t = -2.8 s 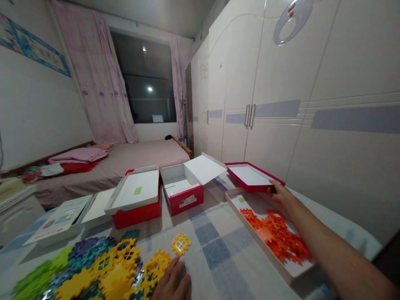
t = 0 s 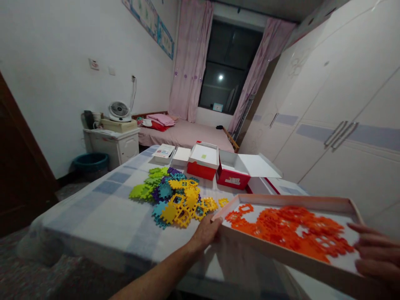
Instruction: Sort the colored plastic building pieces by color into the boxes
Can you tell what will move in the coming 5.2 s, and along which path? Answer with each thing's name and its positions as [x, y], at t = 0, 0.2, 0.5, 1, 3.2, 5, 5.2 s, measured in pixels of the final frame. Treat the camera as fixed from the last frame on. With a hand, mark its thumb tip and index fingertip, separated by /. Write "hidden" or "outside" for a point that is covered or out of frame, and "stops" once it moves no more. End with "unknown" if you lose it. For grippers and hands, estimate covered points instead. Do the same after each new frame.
shallow beige box: [288, 233] [260, 202] [219, 175] [203, 170] [306, 205] [300, 194] [300, 194]
bunch of orange building pieces: [291, 230] [253, 201] [207, 195] [194, 199] stops
orange square building piece: hidden hidden hidden [122, 231] hidden [153, 214] [153, 214]
left hand: [222, 217]/[223, 221] [212, 211]/[214, 215] [199, 210]/[201, 210] [203, 202]/[209, 207] unknown

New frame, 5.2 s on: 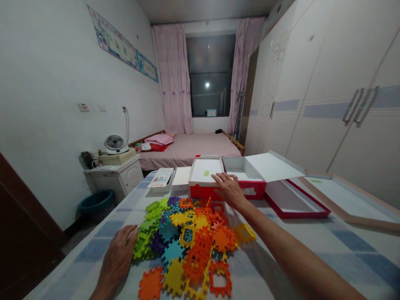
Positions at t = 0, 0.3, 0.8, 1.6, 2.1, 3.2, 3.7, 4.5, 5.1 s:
pile of multicolored building pieces: [186, 238] [186, 238] [191, 241] [201, 244] [202, 246] [211, 249] [214, 253] [224, 251] [233, 251]
bunch of orange building pieces: [208, 244] [208, 244] [209, 246] [218, 277] [219, 276] [218, 275] [222, 279] [233, 288] [238, 292]
right hand: [219, 188]/[213, 177] [221, 181]/[215, 176] [230, 243]/[223, 227] [243, 223]/[237, 210] [245, 219]/[240, 210] [251, 216]/[246, 208] [253, 218]/[248, 209] [251, 215]/[247, 208] [267, 213]/[262, 207]

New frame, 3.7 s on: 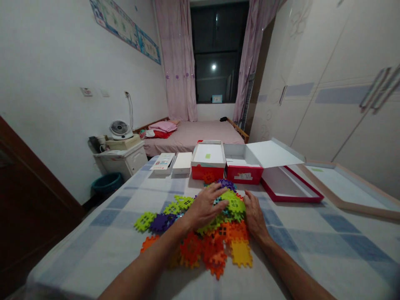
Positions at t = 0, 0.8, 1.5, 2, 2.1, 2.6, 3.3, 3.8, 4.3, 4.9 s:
pile of multicolored building pieces: [206, 225] [215, 224] [223, 224] [227, 221] [227, 219] [225, 219] stops
bunch of orange building pieces: [212, 246] [222, 253] [225, 255] [239, 247] [248, 242] [246, 244] [245, 245] [240, 228] stops
orange frame building piece: hidden hidden hidden hidden hidden hidden hidden hidden [263, 232] [304, 237]
left hand: [227, 202]/[227, 190] [193, 201]/[185, 193] [215, 294]/[218, 231] [230, 258]/[228, 214] [238, 238]/[233, 204] unknown
right hand: [246, 199]/[242, 192] [243, 196]/[241, 191] [259, 195]/[255, 190] [259, 208]/[255, 199] [260, 209]/[254, 200] [259, 211]/[252, 202] [253, 261]/[249, 216] [263, 209]/[261, 193] [271, 215]/[263, 206] [282, 226]/[273, 213]

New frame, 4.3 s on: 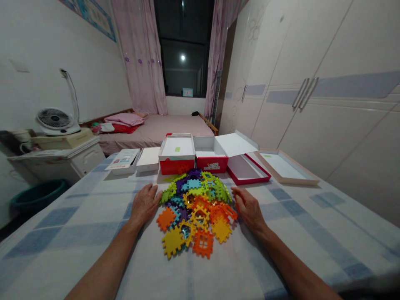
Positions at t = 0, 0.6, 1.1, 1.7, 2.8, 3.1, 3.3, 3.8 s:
orange frame building piece: [229, 212] [259, 209] [281, 206] stops
orange lattice building piece: hidden hidden hidden hidden [214, 205] [222, 204] [221, 203] [198, 208]
right hand: [235, 196]/[229, 190] [243, 204]/[237, 194] [235, 207]/[238, 203] [219, 214]/[218, 212] [213, 210]/[216, 204] [226, 212]/[228, 201] [223, 213]/[224, 198] [202, 211]/[201, 204]

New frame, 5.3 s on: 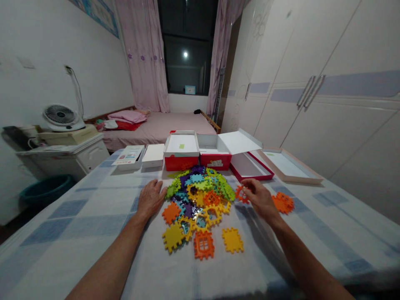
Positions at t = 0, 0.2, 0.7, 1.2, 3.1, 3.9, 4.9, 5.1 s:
orange square building piece: [171, 213] [171, 213] [171, 213] [171, 213] [270, 192] hidden hidden hidden
orange lattice building piece: [242, 194] [266, 196] [269, 198] [269, 198] hidden hidden hidden hidden
left hand: [165, 187]/[163, 185] [165, 187]/[163, 185] [165, 187]/[163, 185] [165, 187]/[163, 185] [165, 187]/[162, 184] [168, 185]/[168, 182] [173, 185]/[176, 182] [174, 186]/[177, 181]
right hand: [244, 189]/[242, 186] [264, 185]/[262, 183] [212, 201]/[215, 201] [211, 248]/[202, 234] [271, 183]/[270, 179] [246, 187]/[245, 178] [211, 189]/[210, 181] [197, 206]/[193, 197]

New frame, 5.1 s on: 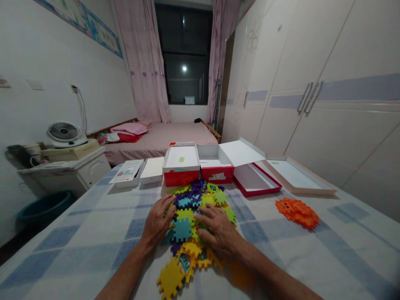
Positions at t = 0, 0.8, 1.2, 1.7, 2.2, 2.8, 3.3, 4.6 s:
orange toothed building piece: hidden [215, 200] [213, 201] [208, 201] [208, 193] [272, 198] [273, 202] [273, 202]
right hand: [199, 230]/[194, 218] [212, 213]/[209, 210] [215, 201]/[216, 195] [205, 194]/[205, 194] [212, 195]/[207, 189] [275, 196]/[272, 191] [212, 212]/[210, 202] [201, 200]/[198, 185]

